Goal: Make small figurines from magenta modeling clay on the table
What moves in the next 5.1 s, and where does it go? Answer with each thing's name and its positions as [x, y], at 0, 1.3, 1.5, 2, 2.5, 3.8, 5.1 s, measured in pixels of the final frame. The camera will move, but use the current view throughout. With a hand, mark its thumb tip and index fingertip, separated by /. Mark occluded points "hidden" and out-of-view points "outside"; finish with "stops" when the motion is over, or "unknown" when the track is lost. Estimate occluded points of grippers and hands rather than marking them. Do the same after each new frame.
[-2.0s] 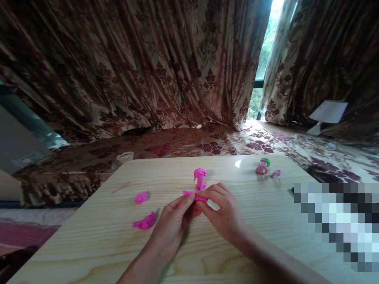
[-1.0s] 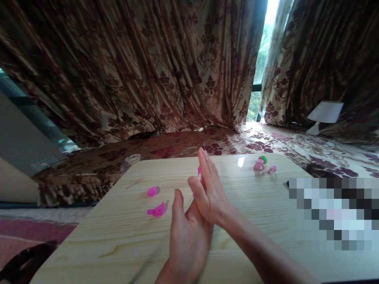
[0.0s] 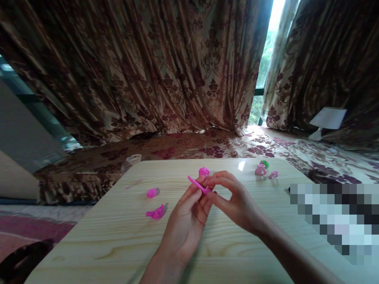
thin magenta clay strip: [199, 185] [108, 208] [97, 214] [192, 190] [215, 201] [214, 203] [181, 170]
magenta clay figurine: [204, 174] [204, 174] [204, 174] [204, 174] [204, 174] [204, 174] [207, 197]
left hand: [203, 190]/[205, 178] [124, 201]/[122, 200] [114, 204]/[115, 206] [190, 191]/[192, 192] [215, 200]/[217, 197] [213, 202]/[216, 197] [183, 167]/[183, 166]
right hand: [211, 192]/[206, 186] [169, 206]/[165, 196] [147, 218]/[151, 219] [199, 196]/[192, 187] [223, 186]/[215, 173] [209, 174]/[200, 175] [205, 189]/[200, 190]

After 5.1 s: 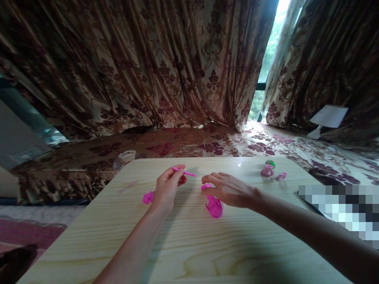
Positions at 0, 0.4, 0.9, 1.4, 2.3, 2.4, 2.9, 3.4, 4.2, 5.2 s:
thin magenta clay strip: [184, 172] [180, 170] [182, 171] [182, 171] [187, 185] [187, 185] [187, 185] [188, 185] hidden hidden
magenta clay figurine: [213, 202] [204, 179] [206, 180] [207, 180] [221, 184] [221, 185] [221, 198] [226, 209] [212, 174] [207, 177]
left hand: [186, 169]/[185, 167] [182, 168]/[180, 165] [183, 169]/[182, 166] [183, 169]/[182, 166] [212, 184]/[215, 197] [212, 185]/[216, 195] [214, 189]/[216, 189] [216, 193]/[217, 194] [211, 186]/[213, 184] [209, 182]/[213, 188]
right hand: [211, 194]/[205, 195] [208, 185]/[203, 184] [208, 189]/[206, 186] [208, 191]/[205, 186] [221, 192]/[215, 189] [220, 192]/[215, 190] [223, 184]/[217, 192] [218, 190]/[216, 194] [220, 184]/[220, 195] [217, 195]/[210, 188]

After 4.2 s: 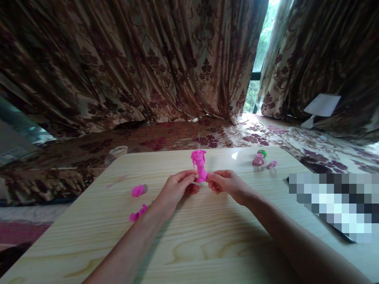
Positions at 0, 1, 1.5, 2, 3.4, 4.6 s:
magenta clay figurine: [200, 165] [194, 168] [196, 167] [193, 167] [195, 176] [194, 179]
left hand: [198, 177]/[201, 175] [195, 173]/[200, 178] [198, 175]/[202, 179] [196, 174]/[201, 175] [193, 188]/[196, 183] [174, 181]/[178, 179]
right hand: [207, 175]/[208, 186] [203, 185]/[196, 178] [201, 187]/[195, 184] [205, 183]/[201, 180] [200, 184]/[199, 182] [208, 182]/[205, 182]

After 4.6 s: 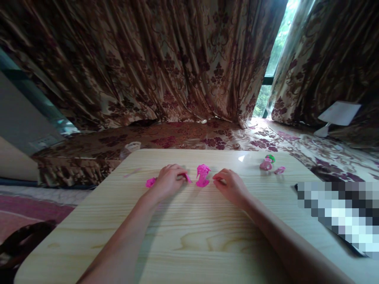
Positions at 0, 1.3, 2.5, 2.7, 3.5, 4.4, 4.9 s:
thin magenta clay strip: [187, 177] [206, 153] [204, 175] [206, 175] [205, 178] hidden hidden
left hand: [184, 177]/[188, 175] [206, 154]/[206, 152] [198, 178]/[200, 175] [201, 181]/[201, 176] [197, 182]/[200, 177] [196, 181]/[197, 175] [205, 179]/[204, 175]
right hand: [216, 181]/[213, 180] [210, 157]/[206, 153] [210, 179]/[204, 178] [208, 179]/[205, 178] [208, 180]/[204, 180] [214, 173]/[211, 182] [211, 179]/[207, 182]

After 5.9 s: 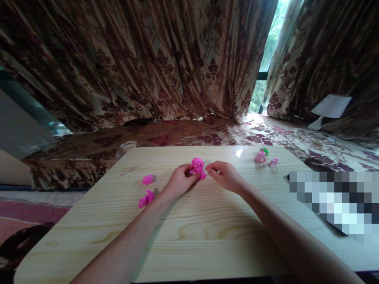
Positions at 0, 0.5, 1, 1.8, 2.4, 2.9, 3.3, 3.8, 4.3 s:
left hand: [201, 174]/[201, 171] [200, 173]/[201, 168] [200, 175]/[200, 169] [200, 173]/[200, 170] [200, 174]/[200, 171] [197, 173]/[195, 174] [194, 172]/[194, 175] stops
right hand: [209, 172]/[205, 173] [201, 177]/[202, 175] [203, 175]/[205, 173] [211, 166]/[207, 167] [207, 175]/[205, 169] [204, 177]/[206, 172] [209, 171]/[209, 173] stops

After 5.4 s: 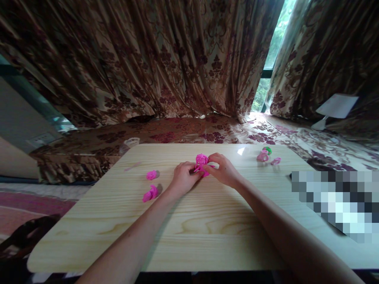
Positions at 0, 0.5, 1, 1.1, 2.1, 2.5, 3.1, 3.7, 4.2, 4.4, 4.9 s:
larger magenta clay lump: [150, 194] [150, 194] [150, 194] [150, 194] [200, 202] [209, 201] [203, 209] [209, 208] [210, 210] [211, 208] [212, 218]
left hand: [203, 173]/[202, 172] [203, 174]/[202, 173] [200, 174]/[200, 170] [182, 173]/[186, 168] [203, 201]/[209, 196] [205, 209]/[209, 197] [211, 221]/[211, 209] [202, 217]/[204, 206] [205, 219]/[205, 205] [209, 221]/[212, 207] [213, 231]/[215, 224]
right hand: [204, 166]/[205, 165] [210, 168]/[210, 167] [213, 165]/[213, 163] [225, 154]/[220, 156] [206, 214]/[196, 199] [211, 208]/[206, 206] [209, 219]/[205, 212] [215, 218]/[209, 210] [217, 217]/[210, 205] [216, 217]/[211, 208] [218, 217]/[209, 202]

